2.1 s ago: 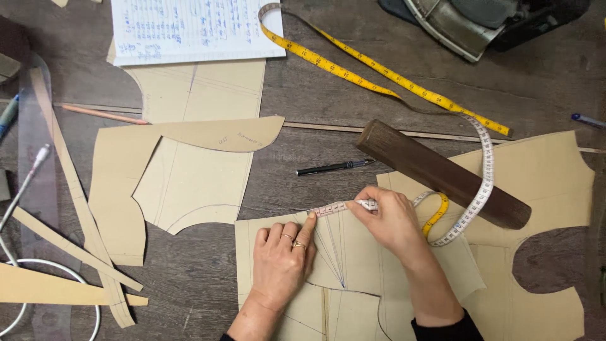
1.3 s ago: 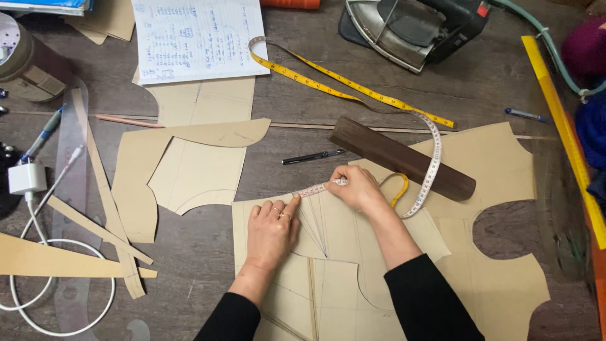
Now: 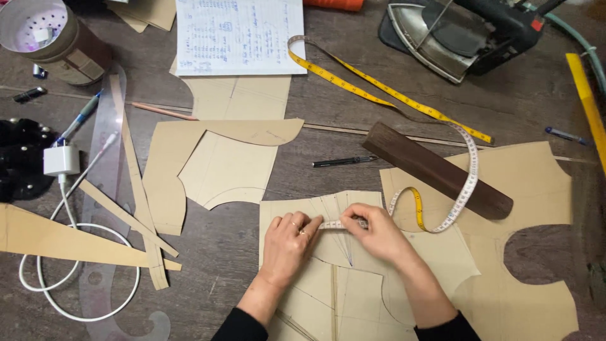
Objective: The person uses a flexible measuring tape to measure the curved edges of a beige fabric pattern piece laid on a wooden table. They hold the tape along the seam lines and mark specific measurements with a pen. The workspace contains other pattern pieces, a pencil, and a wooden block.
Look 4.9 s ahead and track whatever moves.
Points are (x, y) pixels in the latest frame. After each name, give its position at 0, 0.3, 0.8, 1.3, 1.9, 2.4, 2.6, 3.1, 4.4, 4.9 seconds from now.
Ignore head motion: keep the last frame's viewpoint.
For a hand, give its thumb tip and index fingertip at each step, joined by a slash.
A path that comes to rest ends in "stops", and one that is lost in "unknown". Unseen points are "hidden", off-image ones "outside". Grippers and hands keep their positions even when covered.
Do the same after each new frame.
yellow and white measuring tape: (463, 132) (461, 131) (461, 131) (460, 136) (428, 123) (398, 115) (380, 114) (364, 115) stops
beige pattern piece with blue dart lines: (367, 246) (367, 246) (376, 243) (375, 243) (372, 235) stops
beige pattern piece with narrow slits: (334, 305) (334, 305) (332, 305) (331, 305) (324, 292) stops
left hand: (316, 227)/(321, 219) (305, 233)/(298, 223) (266, 212)/(262, 198) (271, 233)/(267, 218) (256, 223)/(263, 214) (251, 220)/(258, 207) stops
right hand: (339, 220)/(336, 225) (316, 237)/(311, 228) (320, 235)/(316, 230) (309, 225)/(303, 223) (281, 211)/(278, 214) stops

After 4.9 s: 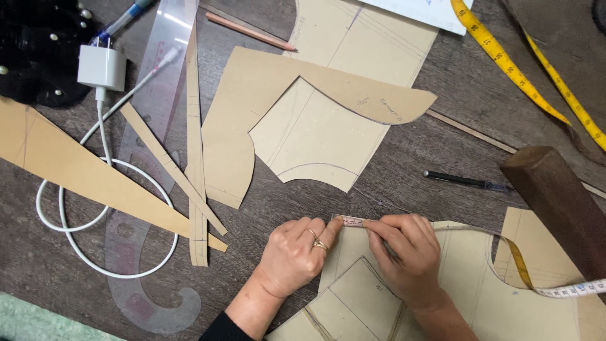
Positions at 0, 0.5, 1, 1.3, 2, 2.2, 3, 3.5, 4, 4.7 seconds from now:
yellow and white measuring tape: (589, 153) outside outside outside outside outside outside outside outside outside
left hand: (330, 225)/(341, 216) (334, 223)/(340, 217) (336, 222)/(341, 214) (337, 221)/(342, 214) (356, 215)/(349, 212) (384, 220)/(376, 216) (383, 220)/(379, 215) (382, 220)/(378, 215) (383, 219)/(378, 215) (388, 222)/(383, 216)
right hand: (372, 226)/(368, 224) (386, 227)/(384, 226) (390, 224)/(388, 224) (391, 222)/(391, 222) (392, 219)/(391, 221) (393, 219)/(392, 221) (410, 228)/(412, 224) (410, 227)/(408, 224) stops

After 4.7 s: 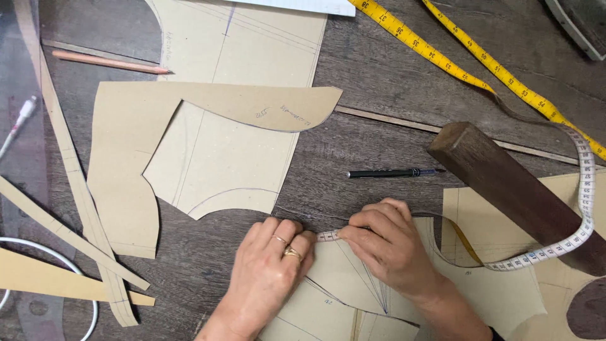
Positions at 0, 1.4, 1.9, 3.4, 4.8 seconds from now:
yellow and white measuring tape: (581, 144) (583, 142) (579, 138) (589, 138) (599, 134)
left hand: (316, 239)/(310, 234) (333, 234)/(329, 231) (333, 233)/(329, 230) (351, 230)/(343, 230) (354, 235)/(350, 227)
right hand: (345, 233)/(345, 235) (363, 229)/(363, 233) (364, 230)/(362, 231) (364, 231)/(362, 229) (370, 228)/(364, 227)

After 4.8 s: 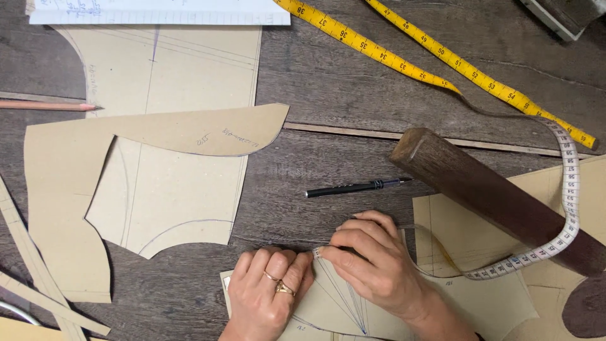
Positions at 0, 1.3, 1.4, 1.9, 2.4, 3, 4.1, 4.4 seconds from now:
yellow and white measuring tape: (562, 137) (576, 132) (578, 132) (578, 132) (578, 132) (580, 134) (598, 145) (602, 148)
left hand: (313, 262)/(308, 254) (358, 242)/(353, 239) (359, 242)/(354, 238) (362, 247)/(356, 236) (360, 245)/(356, 235) (359, 244)/(357, 234) (363, 240)/(357, 235) (363, 240)/(356, 234)
right hand: (329, 253)/(324, 252) (390, 237)/(388, 239) (392, 236)/(389, 238) (395, 236)/(390, 239) (396, 236)/(389, 237) (393, 232)/(391, 237) stops

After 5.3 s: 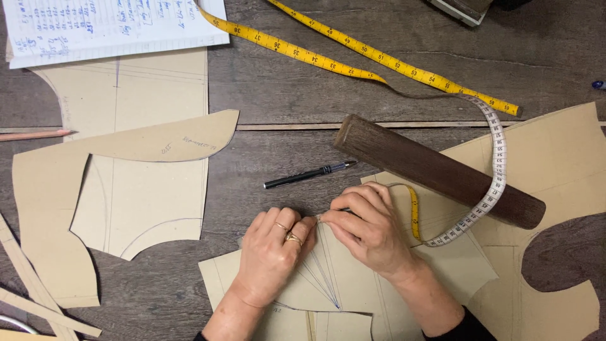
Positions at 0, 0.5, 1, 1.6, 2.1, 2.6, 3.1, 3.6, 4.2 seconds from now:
yellow and white measuring tape: (491, 115) (493, 117) (494, 119) (491, 119) (491, 127) (495, 127) (498, 127) (496, 125) (492, 118)
left hand: (316, 222)/(312, 217) (314, 224)/(312, 218) (314, 229)/(310, 223) (312, 230)/(307, 224) (310, 232)/(302, 233) (312, 233)/(302, 232) (311, 230)/(303, 232) (312, 226)/(308, 224) (311, 224)/(308, 222)
right hand: (326, 218)/(325, 219) (327, 219)/(326, 219) (325, 222)/(324, 222) (323, 225)/(320, 224) (320, 233)/(319, 231) (314, 248)/(307, 217) (330, 235)/(319, 229) (332, 223)/(323, 224) (333, 218)/(325, 219)

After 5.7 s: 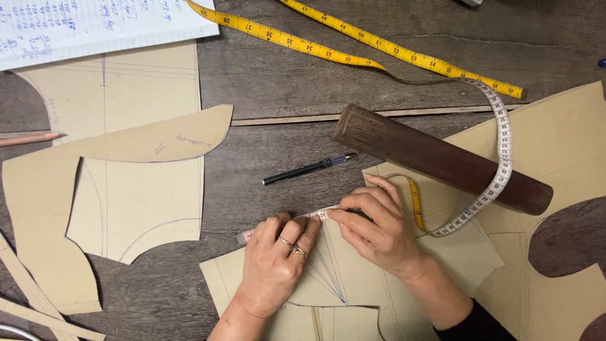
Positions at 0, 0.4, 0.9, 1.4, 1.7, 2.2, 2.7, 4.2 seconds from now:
left hand: (310, 236)/(317, 216) (313, 242)/(317, 218) (316, 256)/(318, 221) (326, 256)/(319, 221) (311, 251)/(317, 220) (309, 248)/(318, 220) (308, 248)/(317, 221) (302, 246)/(315, 220)
right hand: (339, 210)/(331, 212) (361, 203)/(357, 211) (377, 210)/(368, 212) stops

